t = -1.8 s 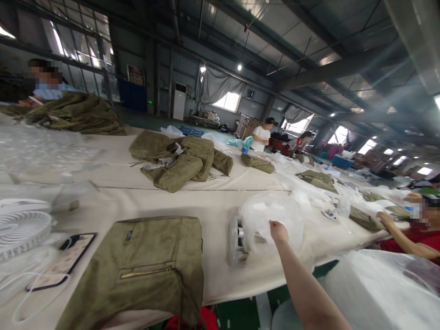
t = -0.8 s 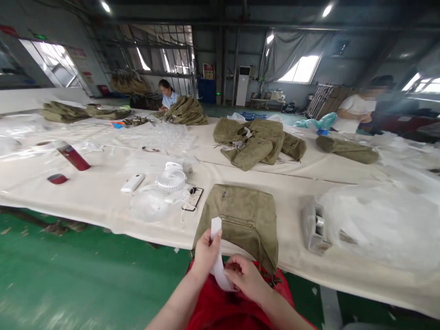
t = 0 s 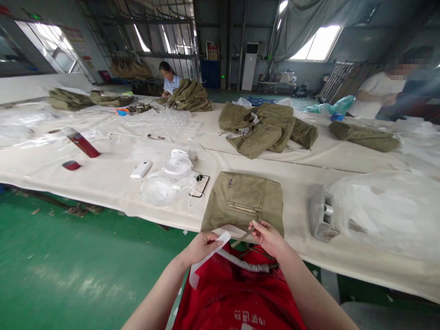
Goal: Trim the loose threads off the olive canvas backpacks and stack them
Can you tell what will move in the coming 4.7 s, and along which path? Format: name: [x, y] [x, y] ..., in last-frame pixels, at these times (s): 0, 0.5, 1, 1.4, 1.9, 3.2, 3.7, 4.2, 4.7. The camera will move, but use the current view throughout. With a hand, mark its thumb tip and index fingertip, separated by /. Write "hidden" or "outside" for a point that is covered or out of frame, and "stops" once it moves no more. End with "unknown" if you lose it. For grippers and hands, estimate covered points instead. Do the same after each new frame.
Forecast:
white wrapping strip: [206, 257] [207, 260] [216, 252] [228, 241] [231, 247] [251, 213] [222, 231] [239, 238] [239, 241]
left hand: [224, 243]/[219, 251] [224, 249]/[218, 259] [235, 241]/[229, 250] [244, 230]/[238, 239] [254, 221]/[248, 229] [256, 211]/[255, 217] [253, 217]/[255, 214] [259, 212]/[256, 220] [260, 218]/[255, 222]
right hand: [253, 223]/[252, 225] [254, 222]/[253, 222] [248, 226]/[248, 229] [258, 218]/[257, 224] [262, 218]/[257, 216] [259, 214]/[256, 217] [257, 212]/[258, 219] [257, 211]/[255, 214] [259, 215]/[257, 218]

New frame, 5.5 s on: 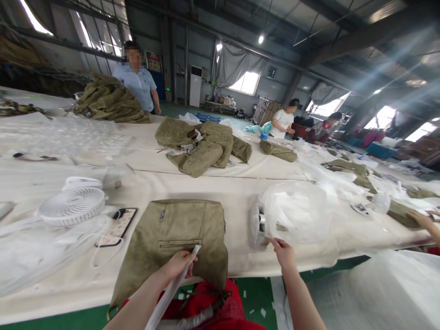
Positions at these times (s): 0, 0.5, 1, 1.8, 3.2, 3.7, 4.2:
white wrapping strip: [173, 286] [168, 295] [165, 301] [175, 308] [168, 314] [190, 305] [215, 297]
left hand: [197, 251]/[196, 261] [196, 252]/[192, 262] [197, 253]/[192, 263] [194, 259]/[190, 267] [189, 268]/[185, 273] [135, 277]/[139, 286] [122, 286]/[122, 293]
right hand: [271, 239]/[270, 243] [267, 258]/[267, 261] [200, 249]/[198, 258] [195, 262]/[192, 268] [188, 261]/[189, 272] [196, 251]/[193, 258] [229, 247]/[227, 254]

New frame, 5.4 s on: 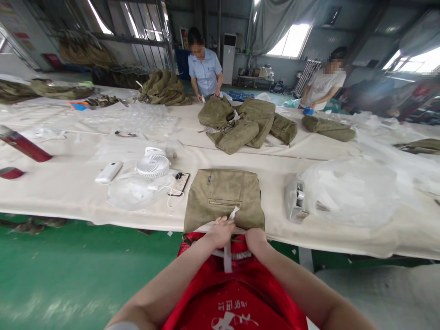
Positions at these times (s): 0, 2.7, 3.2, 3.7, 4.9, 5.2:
white wrapping strip: [228, 240] [220, 208] [220, 208] [220, 207] [210, 216] [210, 216]
white wrapping strip: hidden hidden hidden [275, 200] [207, 243] [211, 250]
right hand: [242, 237]/[241, 238] [342, 196]/[337, 193] [351, 186]/[346, 183] [287, 205]/[283, 202] [256, 249]/[257, 253] [253, 237]/[252, 235]

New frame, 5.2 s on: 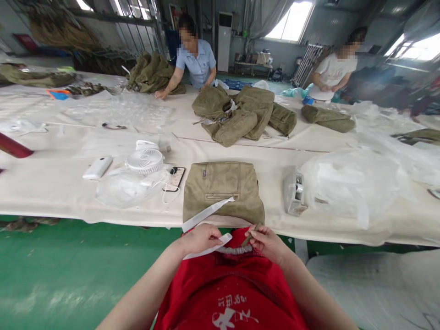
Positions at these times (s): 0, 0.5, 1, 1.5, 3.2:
white wrapping strip: [208, 249] [213, 254] [213, 256] [218, 254] [231, 248]
left hand: [223, 244]/[218, 249] [228, 250]/[225, 254] [237, 241]/[232, 246] [237, 250]/[233, 252] [253, 233]/[244, 241]
right hand: [252, 234]/[250, 232] [248, 231]/[247, 229] [245, 235]/[243, 237] [253, 224]/[253, 231] [263, 231]/[261, 232]

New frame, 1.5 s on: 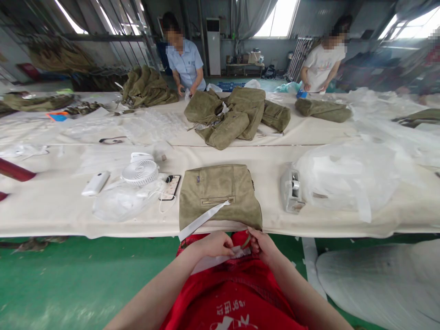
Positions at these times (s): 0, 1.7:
white wrapping strip: [214, 260] [229, 253]
left hand: [233, 255]/[229, 257] [250, 236]/[242, 244]
right hand: [249, 227]/[249, 234] [261, 233]/[259, 234]

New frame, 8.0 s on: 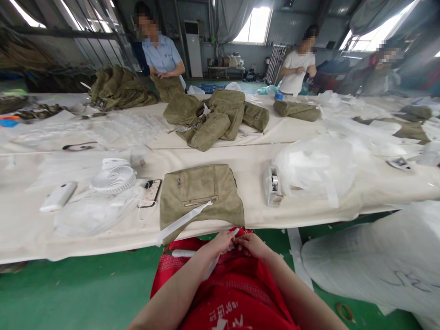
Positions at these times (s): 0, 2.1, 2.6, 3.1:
white wrapping strip: [217, 258] [231, 237] [214, 258] [207, 251]
left hand: [237, 230]/[236, 242] [235, 248]/[236, 247] [231, 236]/[233, 247] [204, 249]/[206, 258]
right hand: [235, 240]/[237, 248] [233, 238]/[233, 245] [230, 233]/[229, 244] [233, 228]/[232, 232]

